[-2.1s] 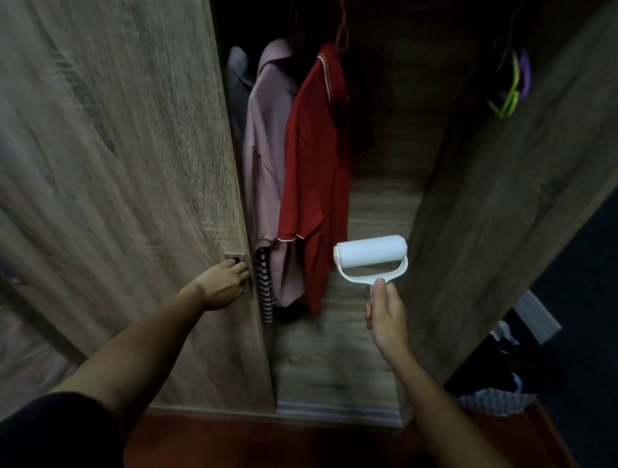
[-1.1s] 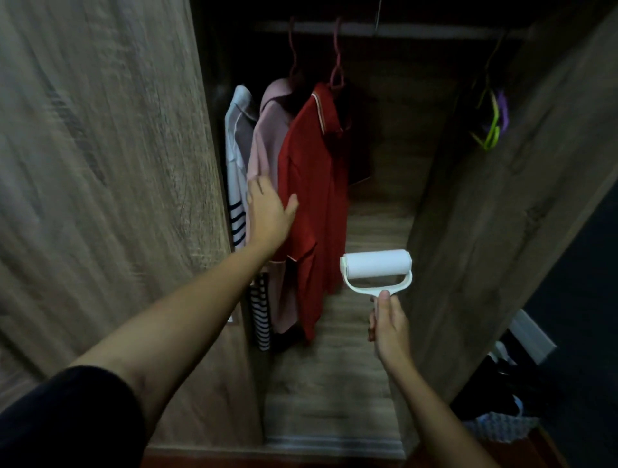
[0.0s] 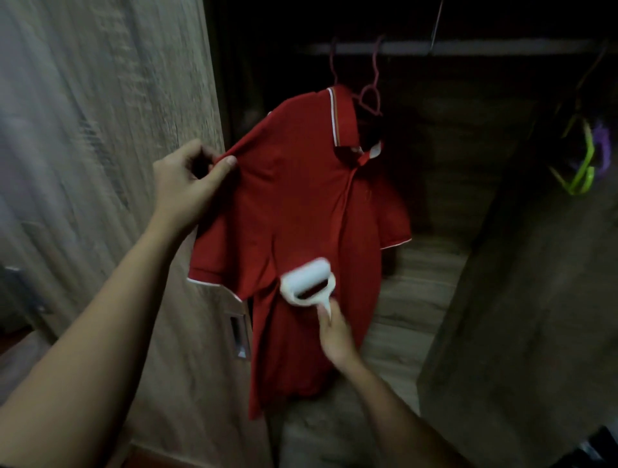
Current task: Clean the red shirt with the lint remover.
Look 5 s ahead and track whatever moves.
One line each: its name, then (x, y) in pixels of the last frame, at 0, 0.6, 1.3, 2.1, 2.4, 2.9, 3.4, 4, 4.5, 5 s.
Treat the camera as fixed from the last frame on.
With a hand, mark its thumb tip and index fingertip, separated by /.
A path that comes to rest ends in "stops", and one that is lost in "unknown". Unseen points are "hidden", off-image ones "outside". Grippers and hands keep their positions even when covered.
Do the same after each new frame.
white lint roller: (309, 285) (307, 292) (314, 239) (344, 218) (308, 295) (313, 303) (311, 197) (309, 238) (293, 326) (323, 220)
red polo shirt with white trim: (304, 232) (296, 218) (297, 204) (305, 209) (300, 208) (300, 206) (295, 210) (294, 204) stops
right hand: (317, 303)/(316, 308) (312, 305)/(310, 307) (318, 246)/(316, 248) (337, 245)/(335, 245) (314, 301)/(308, 305) (318, 299)/(319, 295) (322, 220)/(317, 224) (320, 258)/(316, 261) (301, 331)/(301, 335) (329, 242)/(326, 242)

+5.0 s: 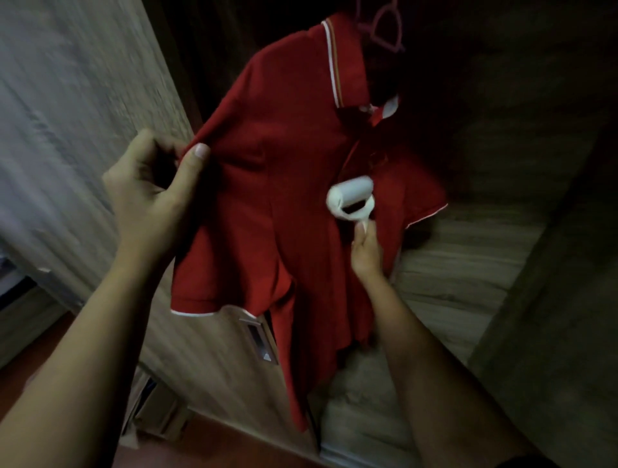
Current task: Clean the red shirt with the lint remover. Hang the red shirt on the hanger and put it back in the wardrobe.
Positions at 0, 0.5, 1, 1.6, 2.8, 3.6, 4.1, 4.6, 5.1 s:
white lint roller: (351, 201) (355, 255) (321, 314) (334, 242) (478, 200) (568, 284) outside hidden hidden
red polo shirt with white trim: (304, 198) (306, 196) (304, 200) (310, 200) (407, 237) (414, 159) stops
left hand: (199, 138)/(187, 157) (199, 139)/(189, 158) (201, 137)/(191, 158) (200, 136)/(190, 158) (441, 93)/(382, 72) (527, 201)/(513, 133) outside unknown
right hand: (360, 227)/(356, 226) (369, 262)/(365, 266) (326, 322)/(318, 327) (345, 259)/(335, 263) (500, 223)/(489, 226) (602, 326)/(590, 329) outside unknown

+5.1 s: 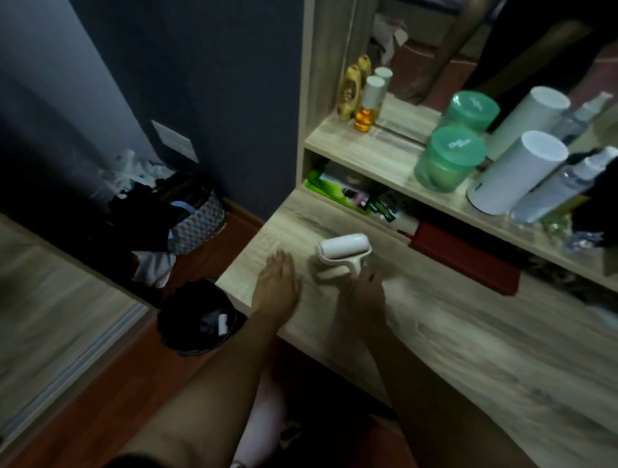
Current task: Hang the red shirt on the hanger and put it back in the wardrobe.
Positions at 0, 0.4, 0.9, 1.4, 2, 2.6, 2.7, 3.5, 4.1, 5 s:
left hand: (298, 273)/(285, 250) (299, 268)/(285, 245) (29, 115)/outside unknown
right hand: (351, 286)/(359, 280) (347, 265)/(368, 255) (61, 89)/(81, 73) unknown

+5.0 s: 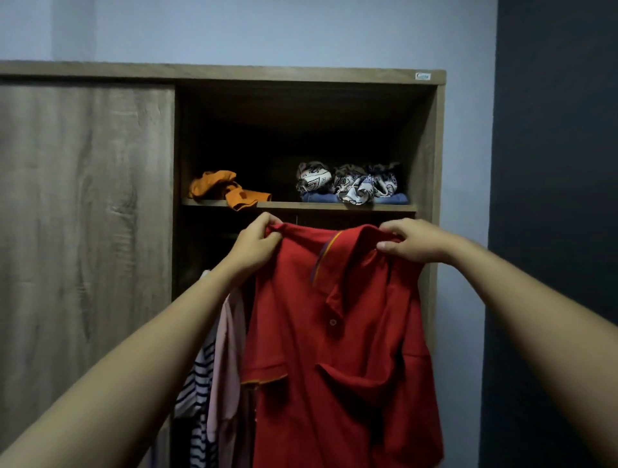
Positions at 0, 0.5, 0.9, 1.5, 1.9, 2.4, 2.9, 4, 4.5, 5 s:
red polo shirt with orange and blue trim: (343, 347) (373, 384) (383, 395) (355, 417) (352, 418) (367, 384) (363, 361) (350, 389) (337, 386) (340, 384)
lime green hanger: (367, 293) (367, 293) (367, 293) (367, 293) (367, 293) (367, 293) (368, 290) (285, 326) (303, 338) (306, 311)
left hand: (278, 230)/(284, 235) (357, 282)/(341, 261) (332, 259)/(340, 262) (318, 295)/(311, 302) (294, 332)/(311, 325) (352, 279)/(356, 283) (368, 276)/(367, 279) (239, 348)/(245, 339) (267, 345)/(271, 340) (335, 413)/(327, 390)
right hand: (377, 246)/(377, 246) (363, 250)/(357, 252) (382, 313)/(378, 293) (412, 346)/(395, 345) (416, 339)/(390, 348) (379, 317)/(359, 317) (388, 312)/(370, 306) (359, 322)/(351, 306) (312, 318)/(328, 323) (316, 286)/(334, 294)

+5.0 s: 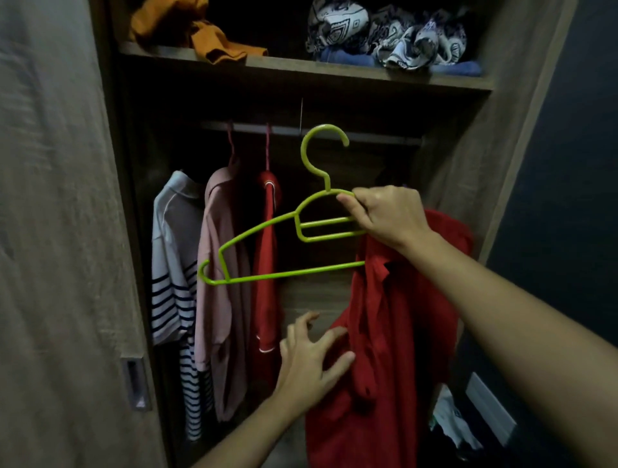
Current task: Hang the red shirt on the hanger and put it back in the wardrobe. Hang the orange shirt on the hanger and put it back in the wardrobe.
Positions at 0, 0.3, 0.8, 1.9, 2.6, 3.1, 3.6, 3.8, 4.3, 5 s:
red polo shirt with white trim: (267, 294) (267, 294) (267, 294) (267, 294) (259, 281) (266, 258) (242, 193) stops
red polo shirt with orange and blue trim: (391, 343) (390, 348) (352, 369) (306, 332) (332, 266) (309, 241) (268, 179) stops
lime green hanger: (323, 230) (337, 219) (349, 268) (309, 226) (333, 161) (319, 156) stops
orange T-shirt: (188, 31) (188, 31) (188, 31) (188, 31) (188, 31) (188, 31) (188, 31) (188, 31) outside (314, 75)
left hand: (356, 355)/(344, 326) (315, 341)/(321, 322) (233, 318)/(249, 298) (236, 234)/(227, 229) (287, 204)/(262, 177) (271, 210)/(269, 175) (235, 90)/(229, 64) outside outside outside
right hand: (342, 195)/(362, 209) (356, 186)/(377, 201) (367, 239)/(389, 250) (322, 220)/(319, 218) (322, 182)/(315, 170) (318, 174)/(313, 176) (298, 112)/(303, 118) (248, 54)/(261, 34) (241, 16)/(246, 21) outside

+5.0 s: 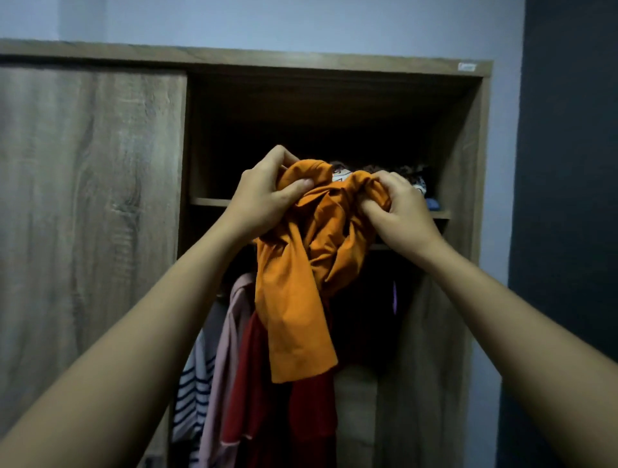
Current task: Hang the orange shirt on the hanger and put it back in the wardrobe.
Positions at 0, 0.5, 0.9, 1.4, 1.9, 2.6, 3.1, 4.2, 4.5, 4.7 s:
orange T-shirt: (311, 256) (298, 394) (318, 390) (339, 424) (411, 453) (419, 385) (393, 403) outside outside outside
purple hanger: (394, 297) (394, 297) (394, 297) (394, 297) (394, 297) (407, 302) (381, 311) (300, 397) (313, 380) (334, 373)
left hand: (312, 179)/(305, 170) (319, 259)/(317, 266) (323, 226)/(322, 234) (245, 283)/(248, 285) (341, 294)/(346, 297) (412, 290)/(410, 294) (385, 310)/(381, 303) (244, 418)/(243, 420) (256, 398)/(260, 398) (268, 386)/(264, 366)
right hand: (363, 201)/(358, 195) (344, 310)/(340, 283) (341, 352)/(335, 332) (421, 309)/(416, 310) (419, 340)/(392, 328) (441, 324)/(406, 305) (420, 343)/(392, 320) (373, 364)/(344, 332) (337, 349)/(335, 328) (363, 346)/(376, 348)

